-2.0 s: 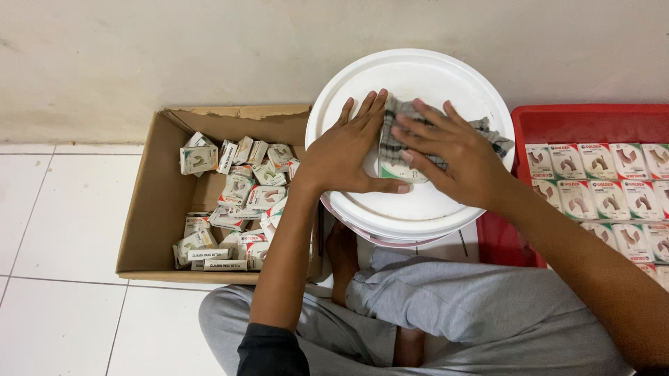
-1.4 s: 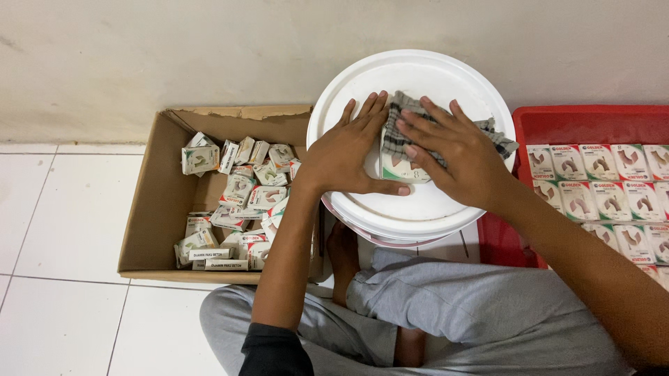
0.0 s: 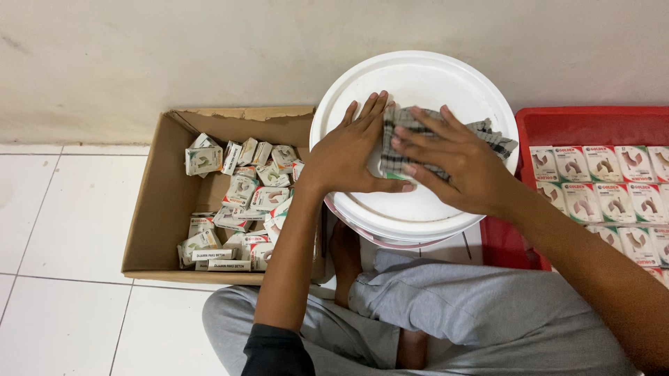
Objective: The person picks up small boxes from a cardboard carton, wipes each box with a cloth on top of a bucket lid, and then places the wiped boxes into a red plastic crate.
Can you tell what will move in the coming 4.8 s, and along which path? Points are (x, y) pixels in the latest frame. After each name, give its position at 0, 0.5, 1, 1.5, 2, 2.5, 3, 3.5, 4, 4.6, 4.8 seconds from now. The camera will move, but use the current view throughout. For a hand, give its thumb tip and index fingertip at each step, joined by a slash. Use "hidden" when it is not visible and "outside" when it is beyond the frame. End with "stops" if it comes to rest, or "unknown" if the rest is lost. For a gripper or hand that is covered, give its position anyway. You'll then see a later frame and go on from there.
grey checked cloth: (439, 142) (444, 135) (445, 133) (442, 142) (439, 147) (438, 147) (445, 139) (447, 134) (448, 133) (450, 132) (440, 145)
right hand: (407, 170)/(395, 151) (410, 159)/(394, 136) (415, 155)/(399, 128) (407, 169)/(393, 146) (408, 178)/(390, 161) (407, 176)/(389, 158) (411, 162)/(396, 137) (414, 156)/(401, 131) (417, 151)/(405, 128) (418, 149)/(404, 124) (408, 174)/(391, 154)

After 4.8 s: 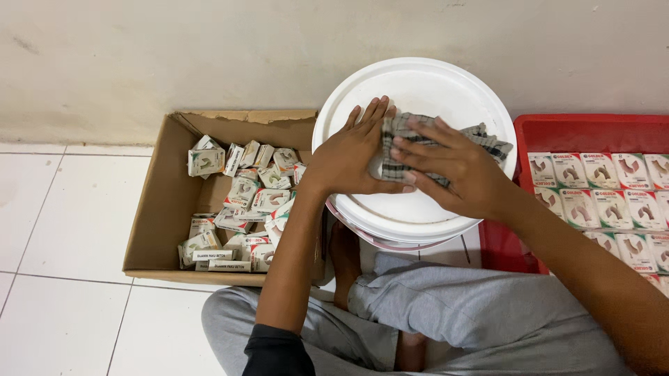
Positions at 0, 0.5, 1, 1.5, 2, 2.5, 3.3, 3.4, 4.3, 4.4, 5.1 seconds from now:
grey checked cloth: (439, 148) (447, 140) (448, 137) (447, 137) (444, 138) (442, 141) (456, 113) (468, 109) (471, 103) stops
small white Golden box: (408, 160) (406, 160) (407, 161) (406, 160) (406, 158) (408, 156) (412, 151) (410, 151) (413, 144) (413, 143) (405, 149)
left hand: (409, 196)/(395, 112) (410, 196)/(394, 113) (410, 196)/(394, 114) (411, 197)/(395, 115) (409, 195)/(394, 113) (406, 198)/(398, 110) (409, 192)/(397, 113) (409, 191)/(397, 111) (400, 179)/(408, 112) (409, 168)/(404, 120) (404, 163)/(378, 149)
right hand: (408, 176)/(392, 157) (412, 162)/(399, 138) (413, 153)/(402, 128) (413, 159)/(400, 135) (410, 165)/(397, 144) (413, 174)/(396, 155) (430, 135)/(415, 109) (438, 119)/(431, 102) (427, 168)/(429, 116) (425, 167)/(429, 124) (425, 156)/(427, 147)

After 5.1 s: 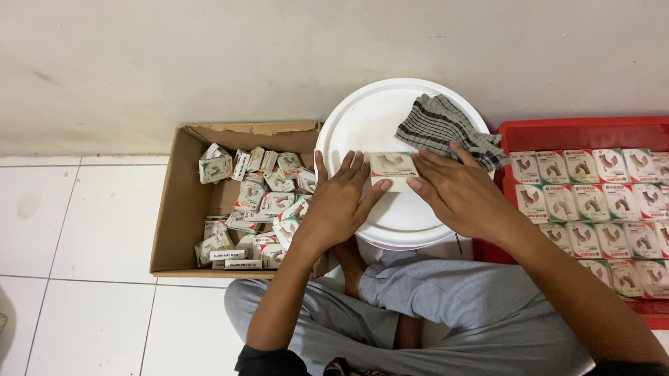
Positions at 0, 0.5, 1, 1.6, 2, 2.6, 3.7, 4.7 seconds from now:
grey checked cloth: (447, 131) (447, 131) (429, 146) (422, 145) (414, 161) (415, 158) (415, 163) (421, 147)
left hand: (391, 185)/(371, 168) (390, 206)/(362, 141) (396, 202)/(382, 138) (390, 203)/(377, 134) (386, 202)/(375, 132) (390, 202)/(376, 128) (386, 204)/(374, 125) (391, 201)/(375, 127)
right hand: (409, 179)/(412, 165) (420, 170)/(415, 149) (404, 165)/(393, 141) (388, 177)/(381, 143) (384, 204)/(373, 173) (382, 213)/(372, 171) (394, 196)/(374, 182) (382, 198)/(382, 145)

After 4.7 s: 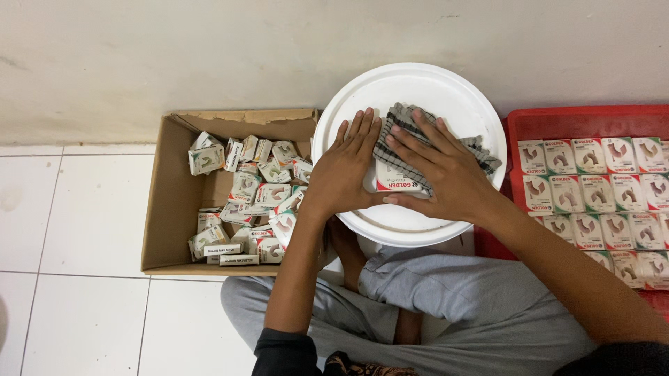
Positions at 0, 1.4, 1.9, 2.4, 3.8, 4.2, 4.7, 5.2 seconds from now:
grey checked cloth: (431, 146) (425, 155) (430, 147) (428, 151) (432, 145) (425, 172) (459, 127) (453, 137)
left hand: (396, 202)/(379, 121) (400, 202)/(379, 120) (398, 202)/(381, 121) (398, 202)/(381, 120) (395, 200)/(382, 123) (377, 192)/(380, 121) (404, 202)/(382, 126) (399, 201)/(371, 133)
right hand: (387, 200)/(387, 143) (387, 216)/(379, 166) (387, 206)/(386, 143) (387, 213)/(382, 153) (387, 201)/(389, 138) (399, 218)/(381, 193) (429, 137)/(438, 111) (400, 194)/(416, 130)

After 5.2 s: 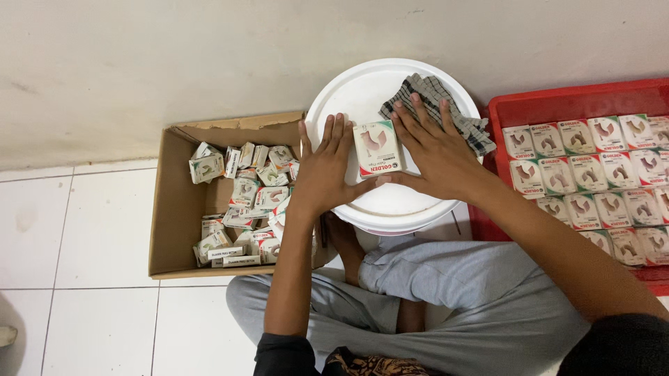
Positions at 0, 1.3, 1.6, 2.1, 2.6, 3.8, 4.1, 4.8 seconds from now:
small white Golden box: (377, 148) (584, 179) (551, 206) (525, 221) (516, 216) hidden hidden hidden
left hand: (382, 185)/(351, 124) (572, 210)/(561, 151) (540, 220)/(534, 181) (511, 224)/(519, 206) (486, 233)/(512, 215) (411, 196)/(404, 143) (268, 201)/(239, 155) (232, 220)/(218, 185)
right hand: (381, 178)/(393, 117) (590, 213)/(614, 164) (549, 235)/(568, 195) (521, 250)/(533, 215) (524, 234)/(527, 208) (427, 235)/(463, 164) (278, 246)/(265, 199) (230, 217)/(239, 176)

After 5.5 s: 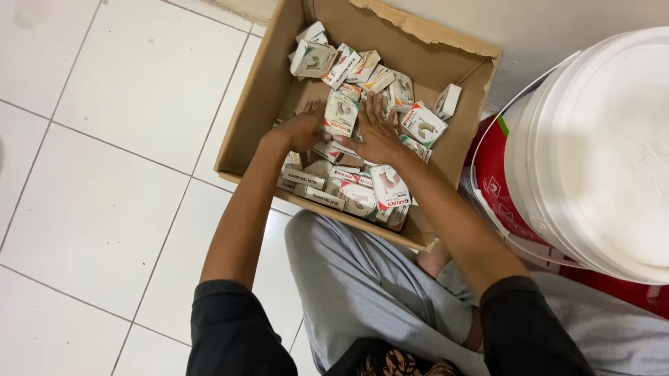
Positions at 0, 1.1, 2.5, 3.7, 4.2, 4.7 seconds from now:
small white Golden box: (341, 113) outside outside hidden hidden hidden
left hand: (329, 134)/(323, 102) (658, 225)/(653, 150) outside (612, 205)/outside (631, 230)/outside (635, 228)/outside
right hand: (332, 137)/(362, 102) outside outside outside outside outside

